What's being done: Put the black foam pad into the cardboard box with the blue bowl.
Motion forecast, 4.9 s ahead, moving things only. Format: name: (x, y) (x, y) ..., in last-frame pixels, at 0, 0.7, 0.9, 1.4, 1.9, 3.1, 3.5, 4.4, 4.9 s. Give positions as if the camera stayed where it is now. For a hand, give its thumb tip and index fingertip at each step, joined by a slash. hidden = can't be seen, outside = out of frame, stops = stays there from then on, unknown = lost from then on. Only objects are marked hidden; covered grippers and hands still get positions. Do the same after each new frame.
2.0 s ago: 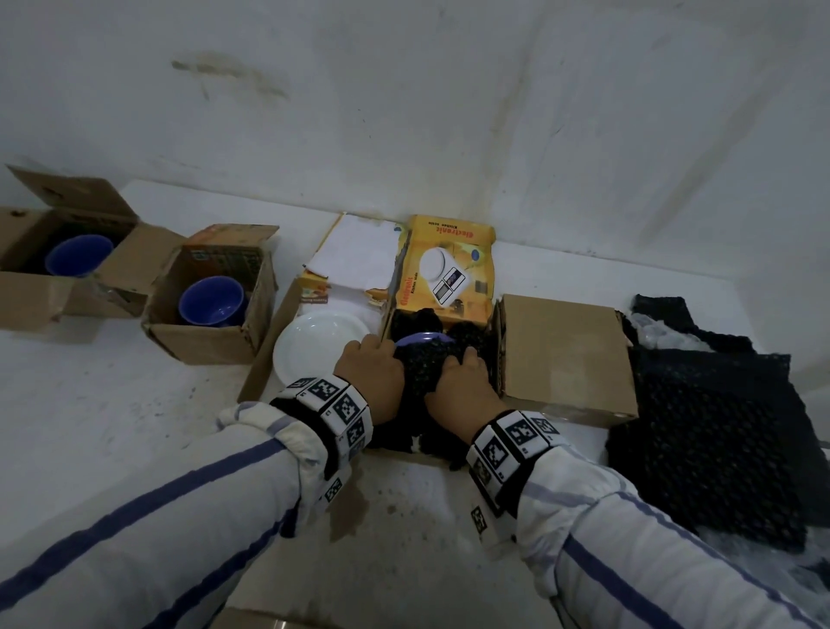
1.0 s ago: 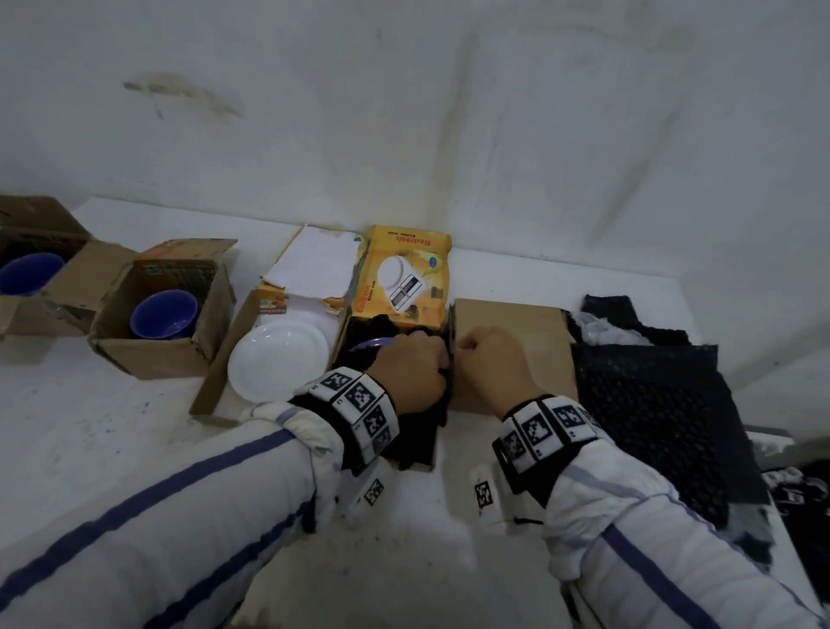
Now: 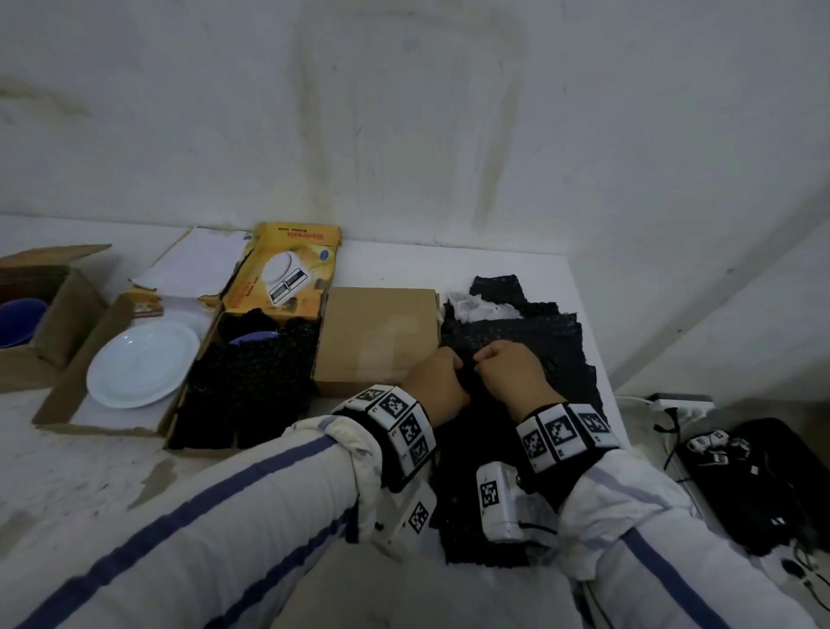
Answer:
black mesh-textured foam pad: (486, 421) (361, 340) (273, 333) (236, 374) (242, 373) (246, 374) (246, 374) (246, 374) hidden
smooth black foam sheet: (545, 348) (545, 348) (545, 348) (545, 348) (545, 348) (545, 348) (513, 390) (249, 351) (218, 379)
left hand: (463, 393)/(459, 368) (334, 317)/(346, 315) (250, 324)/(259, 319) (206, 360)/(221, 346) (221, 408)/(238, 341) (427, 389)/(414, 397) (471, 398)/(459, 380) (199, 363)/(224, 325) (189, 386)/(209, 359)
right hand: (486, 363)/(473, 363) (397, 335)/(413, 327) (314, 346)/(318, 339) (276, 365)/(265, 376) (236, 424)/(267, 344) (487, 361)/(471, 359) (484, 367)/(469, 362) (305, 357)/(310, 340) (258, 405)/(275, 383)

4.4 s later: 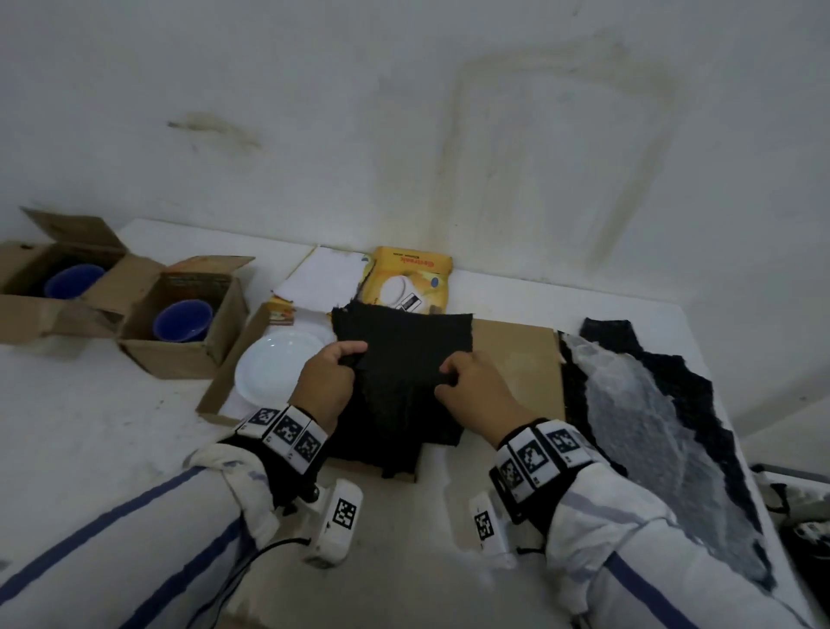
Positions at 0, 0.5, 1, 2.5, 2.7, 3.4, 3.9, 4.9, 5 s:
smooth black foam sheet: (399, 374) (364, 396) (367, 391) stops
left hand: (344, 377)/(366, 344) (325, 397)/(342, 373) (345, 390)/(351, 348) (326, 442)/(341, 391) (338, 437)/(354, 388) (362, 389)/(361, 376) (331, 407)/(340, 381) (341, 443)/(345, 393) (340, 443)/(341, 393)
right hand: (438, 383)/(440, 367) (385, 423)/(397, 403) (378, 396)/(407, 347) (392, 461)/(387, 401) (393, 431)/(389, 398) (375, 401)/(403, 379) (383, 453)/(381, 380) (382, 450)/(379, 413) (380, 464)/(384, 422)

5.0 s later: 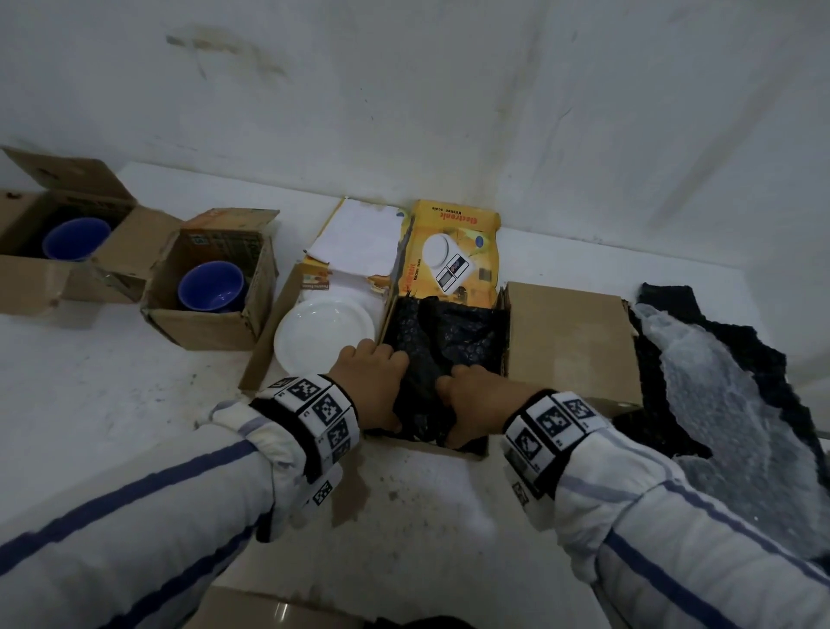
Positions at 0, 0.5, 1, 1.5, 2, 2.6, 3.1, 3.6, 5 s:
left hand: (402, 422)/(398, 368) (375, 404)/(391, 384) (389, 420)/(393, 376) (408, 425)/(399, 369) (390, 384)/(389, 325) (395, 388)/(402, 334) (401, 388)/(405, 341) (389, 425)/(405, 340) (380, 413)/(409, 345)
right hand: (450, 446)/(445, 399) (473, 425)/(461, 402) (454, 422)/(476, 421) (423, 434)/(449, 412) (442, 361)/(450, 339) (460, 330)/(466, 325) (430, 419)/(435, 386) (449, 409)/(457, 408) (474, 273)/(473, 270)

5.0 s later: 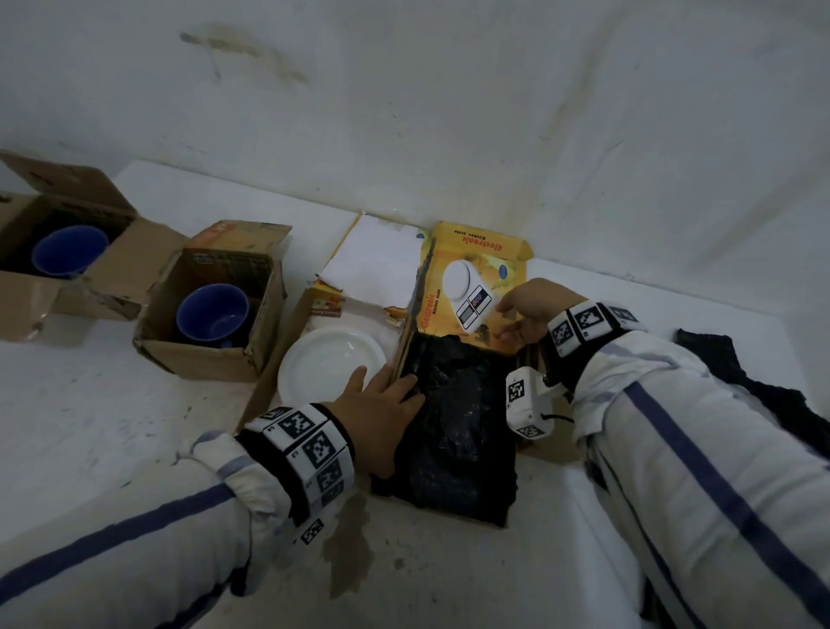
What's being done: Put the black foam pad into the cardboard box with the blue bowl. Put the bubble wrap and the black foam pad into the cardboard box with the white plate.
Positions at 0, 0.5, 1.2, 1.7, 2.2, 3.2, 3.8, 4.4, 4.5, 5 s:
flat cardboard box with yellow-lined lid: (454, 396) (453, 397) (458, 386) (457, 404) (448, 430) (447, 435) (447, 444) (450, 450) (458, 442) (479, 391)
left hand: (389, 467)/(424, 388) (390, 468)/(424, 390) (392, 468)/(422, 392) (394, 473)/(411, 406) (369, 461)/(380, 445) (402, 459)/(395, 462) (394, 473)/(383, 469) (401, 483)/(386, 481) (403, 462)/(391, 475) (411, 372)/(408, 401)
right hand: (500, 313)/(500, 311) (518, 316)/(509, 309) (522, 306)/(523, 307) (549, 381)/(532, 358) (503, 440)/(512, 454) (504, 494)/(492, 478) (501, 495)/(497, 497) (516, 498)/(520, 489) (524, 478)/(533, 481) (549, 389)/(545, 397)

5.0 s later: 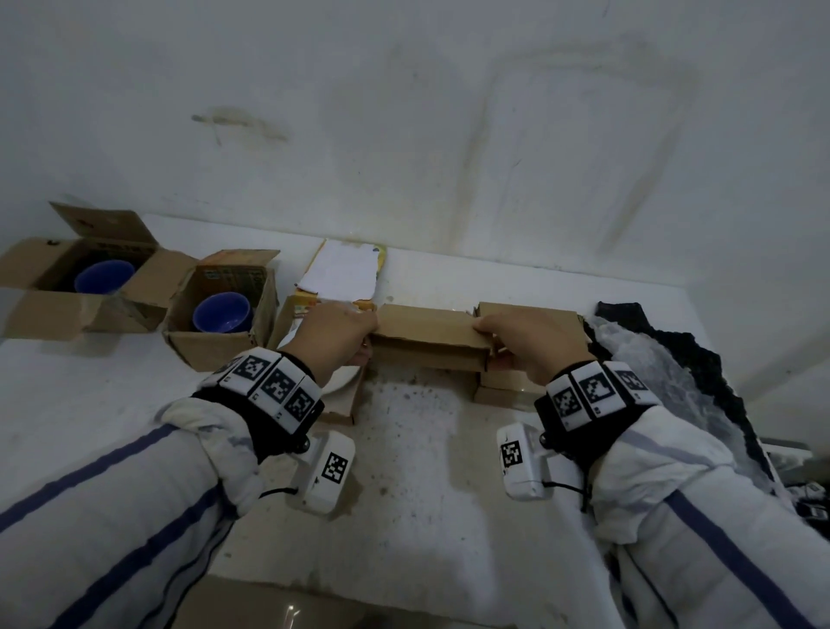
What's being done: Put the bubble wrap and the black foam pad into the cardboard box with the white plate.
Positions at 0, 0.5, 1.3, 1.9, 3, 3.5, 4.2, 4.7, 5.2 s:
flat cardboard box with yellow-lined lid: (428, 337) (440, 308) (438, 296) (436, 291) (438, 288) stops
left hand: (373, 319)/(372, 335) (387, 276)/(383, 291) (388, 264)/(382, 273) (389, 257)/(387, 253) (394, 255)/(392, 252) (394, 254)/(392, 251) (394, 251)/(391, 250) (402, 294)/(397, 246) (408, 277)/(405, 241)
right hand: (472, 320)/(475, 333) (489, 285)/(491, 292) (498, 279)/(490, 270) (498, 286)/(489, 267) (498, 278)/(503, 272) (499, 280)/(503, 274) (496, 276)/(504, 268) (500, 276)/(505, 269) (500, 260)/(502, 251)

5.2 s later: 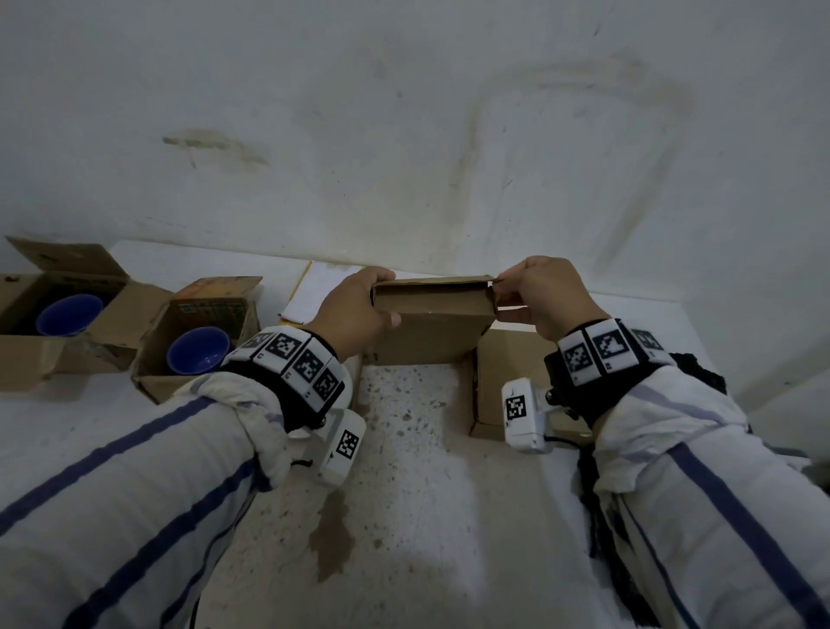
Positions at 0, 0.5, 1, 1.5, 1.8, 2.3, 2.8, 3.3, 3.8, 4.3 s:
flat cardboard box with yellow-lined lid: (431, 320) (430, 318) (428, 317) (430, 320) (429, 323) (432, 339) (414, 369) (418, 378) stops
clear bubble wrap sheet: (695, 455) (695, 455) (695, 455) (695, 455) (695, 455) (695, 455) (695, 455) (695, 455) (695, 455) (678, 396)
left hand: (398, 314)/(394, 273) (398, 307)/(392, 268) (372, 295)/(382, 271) (378, 278)/(380, 295) (376, 291)/(374, 280) (377, 326)/(384, 318) (373, 412)/(374, 385) (385, 415)/(380, 403) (479, 396)/(482, 382) (589, 424)/(580, 388)
right hand: (496, 292)/(498, 285) (495, 293)/(497, 288) (494, 290)/(486, 280) (486, 276)/(492, 292) (486, 292)/(481, 291) (489, 339)/(483, 327) (462, 400)/(445, 388) (459, 428)/(454, 431) (571, 380)/(550, 376) (646, 413)/(649, 400)

